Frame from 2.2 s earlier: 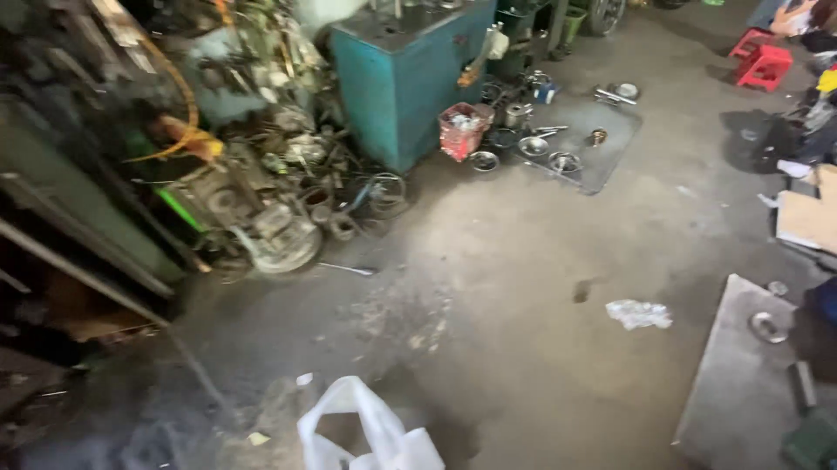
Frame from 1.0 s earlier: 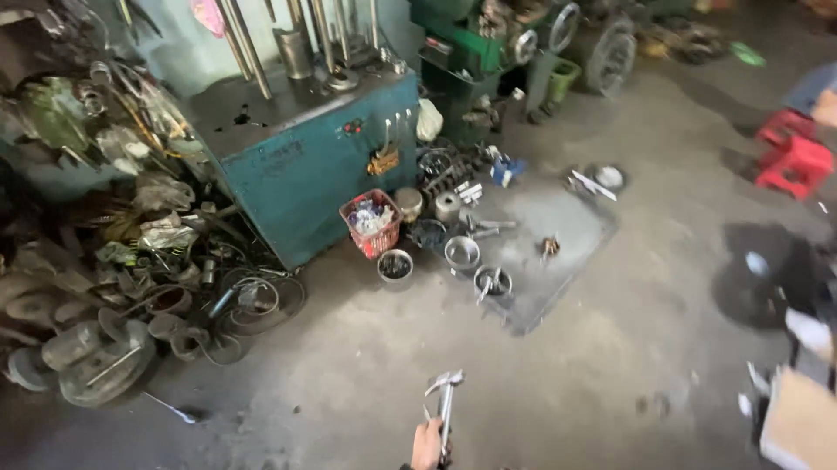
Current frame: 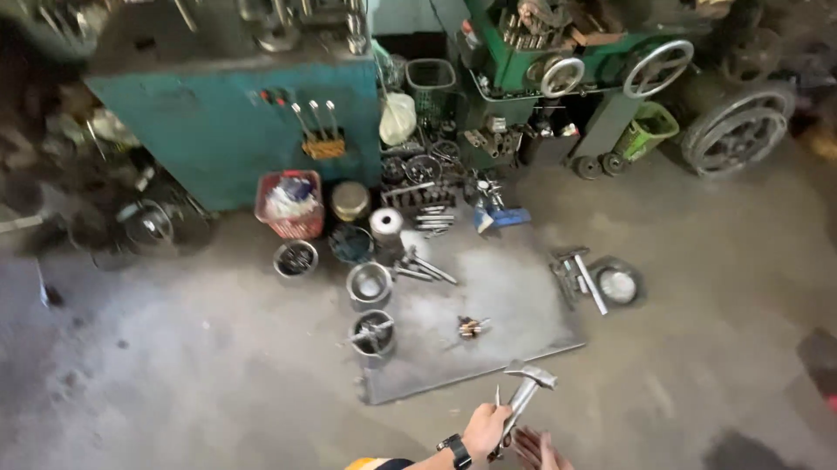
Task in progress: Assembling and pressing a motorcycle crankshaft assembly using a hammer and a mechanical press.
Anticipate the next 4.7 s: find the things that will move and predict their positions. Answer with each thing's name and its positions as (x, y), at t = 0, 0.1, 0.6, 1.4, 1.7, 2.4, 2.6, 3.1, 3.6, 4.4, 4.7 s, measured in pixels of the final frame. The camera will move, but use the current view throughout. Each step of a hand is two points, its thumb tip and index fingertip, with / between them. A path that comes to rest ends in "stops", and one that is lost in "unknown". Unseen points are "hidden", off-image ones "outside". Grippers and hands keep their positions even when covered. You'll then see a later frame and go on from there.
steel hammer with wedge-shaped head: (523, 396) (560, 366) (612, 287) (469, 297) (412, 313) (387, 324) stops
thin steel chisel: (497, 398) (530, 377) (578, 308) (493, 349) (435, 358) (430, 375) (428, 364) (436, 366) (422, 368) (411, 360) (407, 353)
crankshaft with brass-coloured webs: (467, 328) (467, 328) (467, 328) (467, 328) (467, 328) (467, 328) (418, 343) (413, 336) (408, 325) (413, 340) (412, 343)
left hand: (507, 405)/(509, 424) (539, 384)/(543, 403) (581, 302)/(591, 316) (493, 347)/(496, 346) (438, 359)/(437, 362) (435, 373)/(436, 375) (433, 361)/(435, 361) (440, 363)/(434, 368) (432, 365)/(420, 367) (410, 356)/(406, 356) (409, 351)/(406, 350)

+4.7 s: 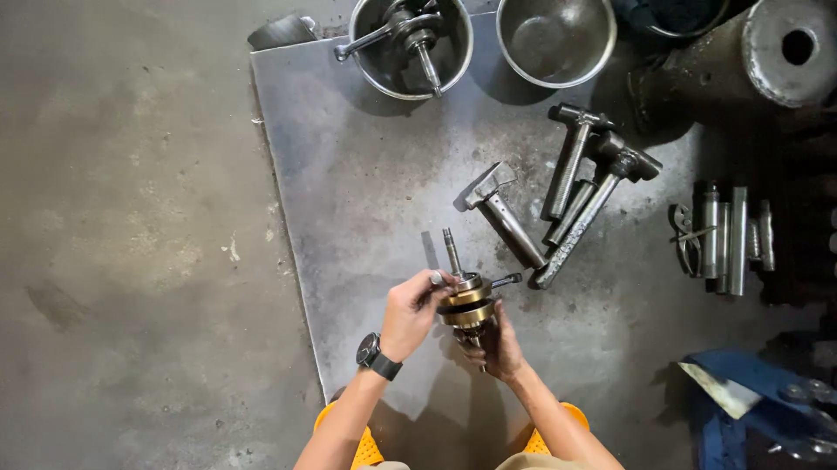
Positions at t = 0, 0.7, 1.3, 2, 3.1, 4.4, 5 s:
steel hammer with wedge-shaped head: (500, 209) (516, 198) (589, 287) (546, 315) (620, 346) (666, 346) (660, 361)
thin steel chisel: (437, 282) (476, 277) (482, 259) (477, 263) (457, 293) (435, 302) (423, 298)
crankshaft with brass-coloured webs: (467, 303) (484, 315) (484, 315) (484, 315) (484, 315) (484, 315) (493, 349)
left hand: (441, 287)/(447, 281) (470, 284)/(478, 272) (471, 273)/(480, 258) (470, 281)/(481, 260) (460, 298)/(464, 291) (448, 301)/(451, 295) (432, 298)/(432, 292)
right hand: (501, 301)/(453, 321) (509, 209)/(521, 190) (573, 295)/(582, 274) (571, 328)/(578, 321) (591, 353)/(588, 354) (642, 333)/(661, 327) (497, 324)/(462, 334)

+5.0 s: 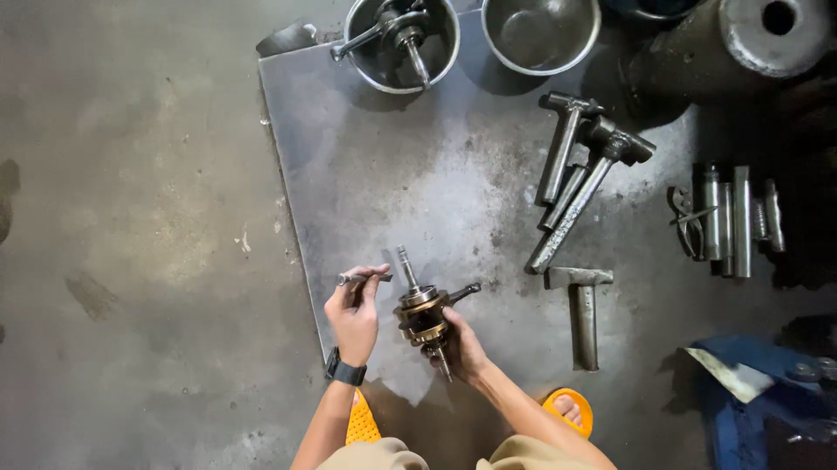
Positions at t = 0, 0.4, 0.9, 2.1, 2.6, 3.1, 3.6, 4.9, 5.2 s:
steel hammer with wedge-shaped head: (582, 305) (582, 305) (582, 305) (512, 225) (518, 252) (605, 310) (588, 332) (588, 332) (582, 311)
thin steel chisel: (365, 278) (383, 265) (448, 245) (447, 239) (435, 262) (382, 280) (375, 292) (452, 266) (451, 263)
crankshaft with brass-coloured webs: (424, 316) (454, 271) (464, 281) (440, 286) (440, 286) (440, 286) (451, 290) stops
left hand: (375, 278)/(374, 272) (395, 264)/(397, 257) (450, 256)/(455, 249) (439, 251)/(447, 231) (434, 270)/(440, 255) (386, 281)/(387, 277) (380, 291)/(383, 286) (448, 277)/(453, 264) (443, 272)/(449, 257)
right hand: (450, 306)/(418, 319) (462, 275)/(460, 275) (455, 308)/(480, 290) (504, 276)/(513, 265) (521, 301)/(538, 298) (598, 328)/(619, 318) (480, 273)/(448, 292) (515, 311)/(537, 295) (572, 326)/(593, 318)

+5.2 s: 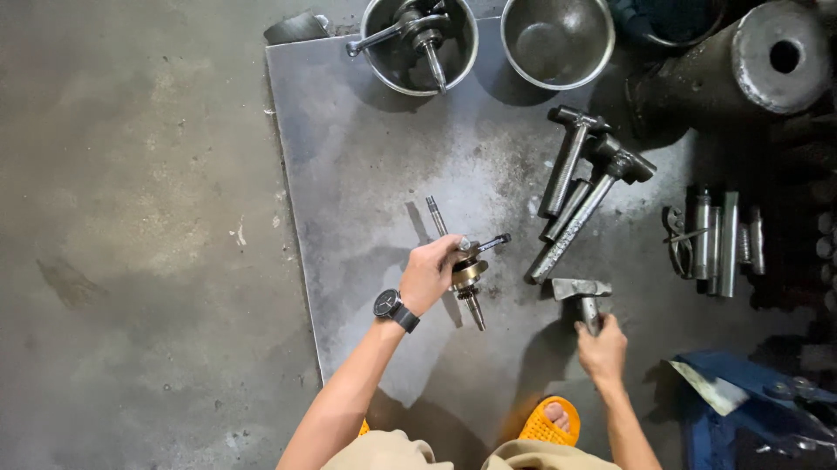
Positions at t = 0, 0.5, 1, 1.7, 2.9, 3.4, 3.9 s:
steel hammer with wedge-shaped head: (587, 308) (719, 214) (623, 275) (601, 356) stops
thin steel chisel: (463, 248) (458, 244) (455, 260) (461, 270) (491, 249) (512, 226) (535, 328)
crankshaft with brass-coloured webs: (466, 269) (466, 269) (466, 269) (466, 269) (458, 273) (460, 269) (477, 292)
left hand: (454, 257)/(462, 242) (456, 249)/(463, 232) (457, 264)/(463, 249) (458, 274)/(461, 253) (477, 288)/(457, 246) (476, 284)/(462, 238) (457, 314)/(446, 277)
right hand: (576, 322)/(598, 315) (685, 279)/(655, 274) (583, 297)/(590, 301) (539, 320)/(560, 298) (522, 231)/(504, 243) (544, 210)/(527, 224) (527, 308)/(536, 320)

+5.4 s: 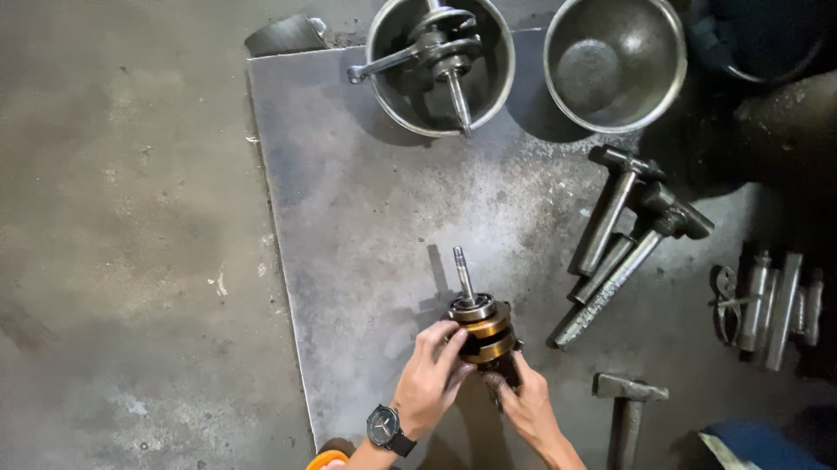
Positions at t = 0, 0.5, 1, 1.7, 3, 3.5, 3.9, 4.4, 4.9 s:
steel hammer with wedge-shaped head: (629, 415) (628, 364) (537, 359) (455, 294) (471, 274) (491, 258) (497, 261) (495, 277) (472, 288)
crankshaft with brass-coloured webs: (483, 333) (479, 297) (479, 297) (512, 285) stops
steel hammer with cylindrical head: (611, 202) (611, 202) (611, 202) (611, 202) (646, 148) (711, 268) outside (695, 377) (702, 434)
left hand: (467, 368)/(462, 329) (457, 362)/(446, 330) (567, 377)/(573, 358) (444, 325)/(423, 321) (451, 306)/(439, 288) (456, 289)/(444, 275) (452, 286)/(448, 276) (454, 304)/(451, 290) (465, 311)/(453, 301)
right hand: (493, 373)/(500, 353) (617, 377)/(648, 369) (639, 379)/(632, 358) (507, 320)/(527, 305) (606, 174)/(629, 158) (655, 287)/(681, 225) (673, 354)/(683, 289) (649, 358)/(655, 303) (647, 400)/(648, 404)

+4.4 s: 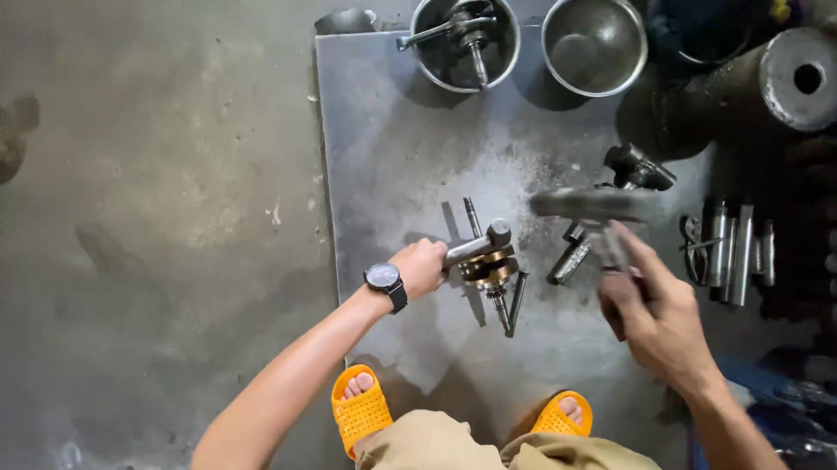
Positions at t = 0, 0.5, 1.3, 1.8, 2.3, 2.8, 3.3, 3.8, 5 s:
steel hammer with wedge-shaped head: (475, 247) (453, 247) (446, 241) (424, 244) (411, 247) (439, 240) (450, 250) (452, 251) (435, 277)
crankshaft with brass-coloured webs: (488, 268) (488, 268) (488, 268) (488, 268) (491, 260) (495, 242) (478, 256) (462, 282) (462, 282)
steel hammer with cylindrical head: (605, 235) (646, 343) (691, 256) (641, 295) (641, 295) (641, 295) (641, 295) (624, 318) (574, 291)
left hand: (440, 274)/(437, 262) (449, 269)/(438, 262) (439, 261)/(431, 264) (439, 270)/(424, 286) (426, 270)/(409, 289) (436, 266)/(413, 264) (431, 275)/(415, 266) (420, 266)/(409, 260) (413, 286)/(412, 282)
right hand: (600, 284)/(602, 240) (613, 350)/(616, 355) (657, 283)/(661, 284) (593, 291)/(603, 281) (503, 257)/(483, 265) (468, 267)/(501, 263) (472, 292)/(505, 272) (605, 334)/(626, 335) (584, 316)/(587, 329)

